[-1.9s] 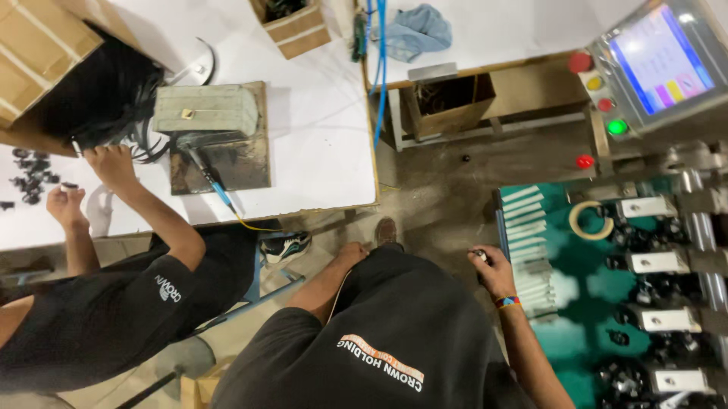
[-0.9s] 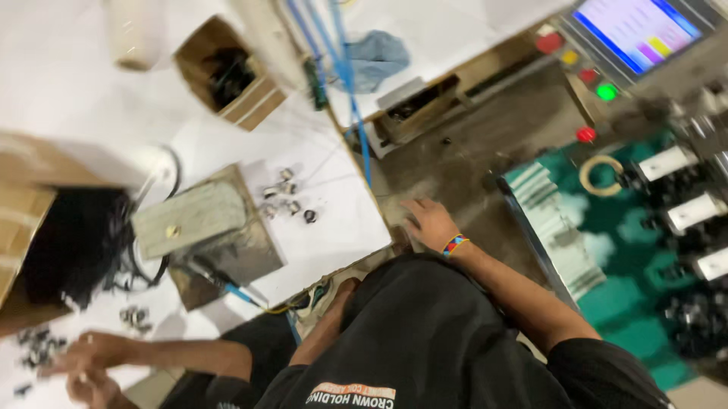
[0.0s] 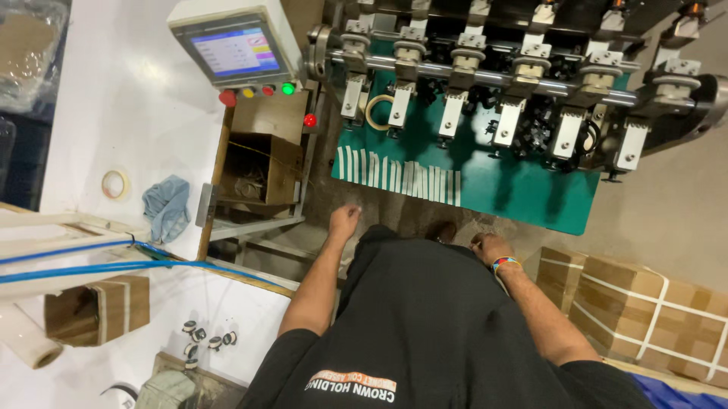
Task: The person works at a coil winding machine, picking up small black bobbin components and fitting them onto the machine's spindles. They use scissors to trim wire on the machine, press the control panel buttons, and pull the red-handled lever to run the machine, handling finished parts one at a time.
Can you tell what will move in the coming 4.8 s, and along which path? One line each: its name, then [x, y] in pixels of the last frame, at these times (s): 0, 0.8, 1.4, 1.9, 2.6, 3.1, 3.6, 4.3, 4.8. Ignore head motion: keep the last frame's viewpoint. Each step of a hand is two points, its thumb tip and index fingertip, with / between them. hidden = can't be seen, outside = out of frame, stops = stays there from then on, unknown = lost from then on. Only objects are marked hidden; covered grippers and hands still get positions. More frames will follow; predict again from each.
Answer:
masking tape roll: [381, 112] [412, 120] [514, 210] [503, 231] [501, 231] [500, 236] [493, 230] [488, 227] [476, 235]
white tape strip: hidden hidden hidden [504, 216] [512, 197] stops
white tape strip: hidden hidden hidden hidden hidden [504, 215] [506, 193] stops
left hand: [366, 201]/[362, 199] [416, 140]/[405, 134] [493, 215]/[500, 181] [500, 207]/[498, 201] [510, 193]/[515, 171] [497, 200]/[495, 194] [490, 203]/[487, 183] [497, 190]/[494, 180] [469, 232]/[466, 216]
right hand: [466, 241]/[468, 238] [500, 268]/[501, 262] [495, 225]/[498, 222] [502, 232]/[488, 243] [495, 222]/[491, 231] [500, 229]/[484, 237] [484, 219]/[483, 226] [491, 212]/[474, 226] [465, 235]/[466, 239]

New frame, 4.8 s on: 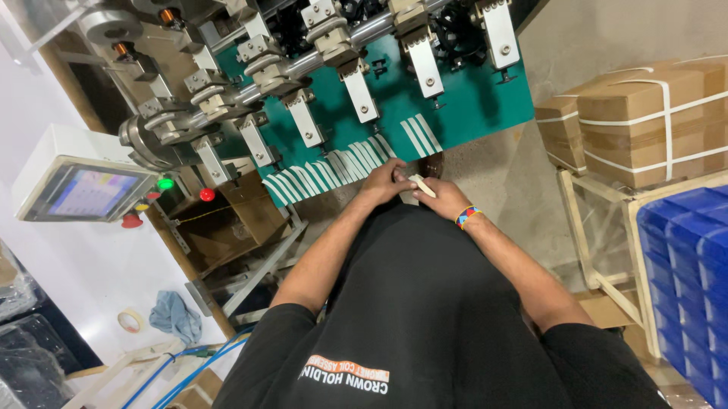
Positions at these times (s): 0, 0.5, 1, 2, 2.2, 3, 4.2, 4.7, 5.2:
masking tape roll: [422, 186] [423, 176] [423, 174] [414, 176] [428, 176] [272, 110] stops
white tape strip: hidden [410, 154] [405, 138] stops
left hand: [417, 185]/[407, 169] [404, 131]/[396, 130] [399, 169]/[391, 154] [395, 132]/[388, 122] [385, 146]/[374, 133] [357, 231]/[366, 230] [381, 201]/[372, 181] [361, 202]/[353, 181] [330, 200]/[326, 177]
right hand: [412, 193]/[419, 191] [421, 166]/[417, 184] [414, 175]/[419, 183] [404, 160]/[405, 180] [418, 173]/[429, 179] [334, 175]/[318, 157] [490, 210]/[491, 209] [456, 189]/[457, 181] [446, 174]/[445, 166]

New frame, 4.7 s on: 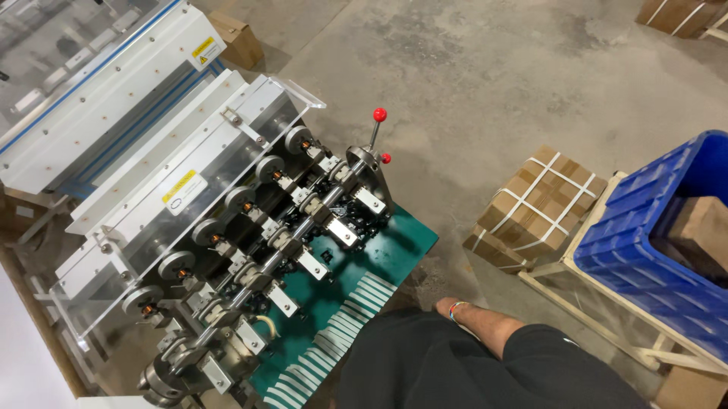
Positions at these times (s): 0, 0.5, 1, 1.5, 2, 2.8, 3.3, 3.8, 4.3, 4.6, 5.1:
pile of black bobbins: [305, 241] [305, 241] [305, 241] [305, 241] [305, 241] [305, 241] [305, 241] [305, 241] [305, 241] [275, 240] [275, 235]
left hand: [360, 376]/[347, 361] [331, 385]/[321, 369] outside outside outside [314, 403]/[323, 406] outside/[316, 408] [260, 298]/[246, 290] [251, 266]/[224, 270] [246, 259]/[218, 261] [254, 257]/[233, 258]
right hand: [430, 320]/[429, 315] [414, 311]/[411, 307] [404, 306]/[400, 301] [396, 324]/[393, 320] [402, 326]/[398, 322] [397, 327]/[395, 322] [406, 318]/[403, 315] [420, 310]/[420, 302] [444, 298]/[445, 293] [459, 295]/[460, 288] [454, 291]/[455, 283]

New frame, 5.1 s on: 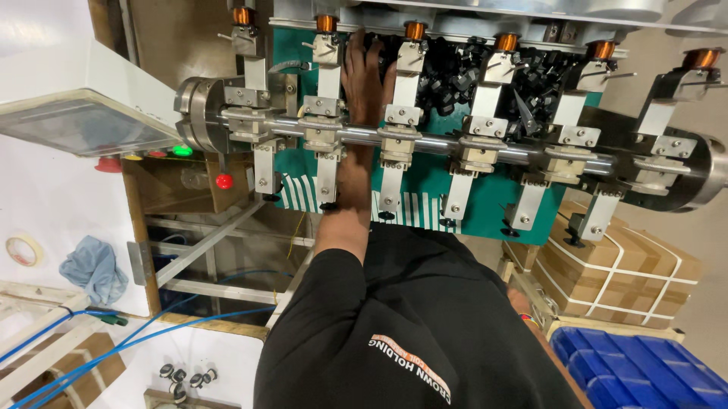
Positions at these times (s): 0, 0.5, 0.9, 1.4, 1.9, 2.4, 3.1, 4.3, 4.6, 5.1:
pile of black bobbins: [449, 74] [453, 78] [448, 86] [449, 96] [500, 106] stops
left hand: [398, 57]/[379, 32] [427, 86]/[406, 48] [359, 67]/[316, 38] [397, 83]/[391, 50] [362, 182]/[369, 155] [347, 233]/[349, 235] [359, 227]/[349, 212] [355, 233]/[351, 232] [352, 226]/[347, 229] [346, 235]/[343, 228]
right hand: [487, 283]/[494, 274] [481, 280]/[487, 275] [474, 286]/[480, 280] [461, 289]/[466, 284] [467, 268]/[471, 260] [468, 246]/[470, 233] [470, 250]/[471, 237] [468, 253]/[469, 240] [462, 250]/[463, 237] [461, 251]/[464, 242]

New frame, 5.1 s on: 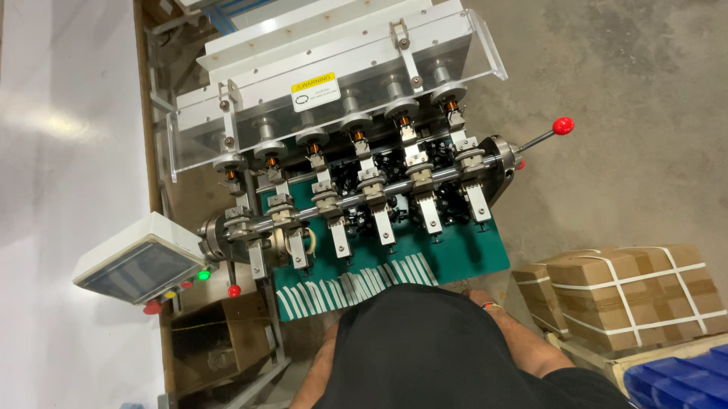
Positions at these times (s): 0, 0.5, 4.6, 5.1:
left hand: [349, 324]/[348, 323] [343, 340]/[340, 333] unknown

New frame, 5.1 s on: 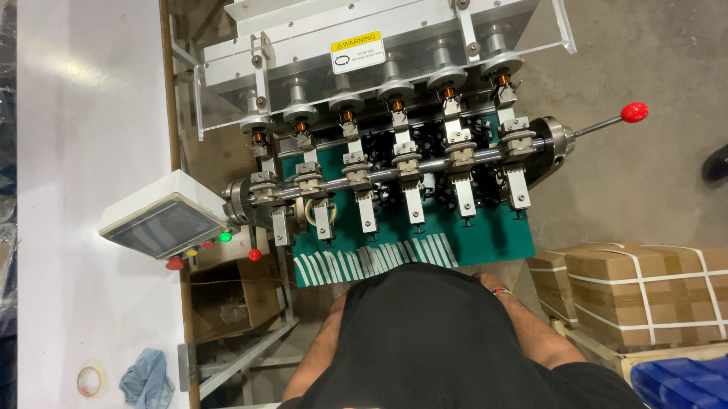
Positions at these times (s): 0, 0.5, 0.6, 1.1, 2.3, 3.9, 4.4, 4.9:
right hand: [463, 284]/[465, 273] [464, 284]/[465, 273] [464, 282]/[465, 272] [465, 280]/[465, 273] [532, 270]/[530, 262] unknown

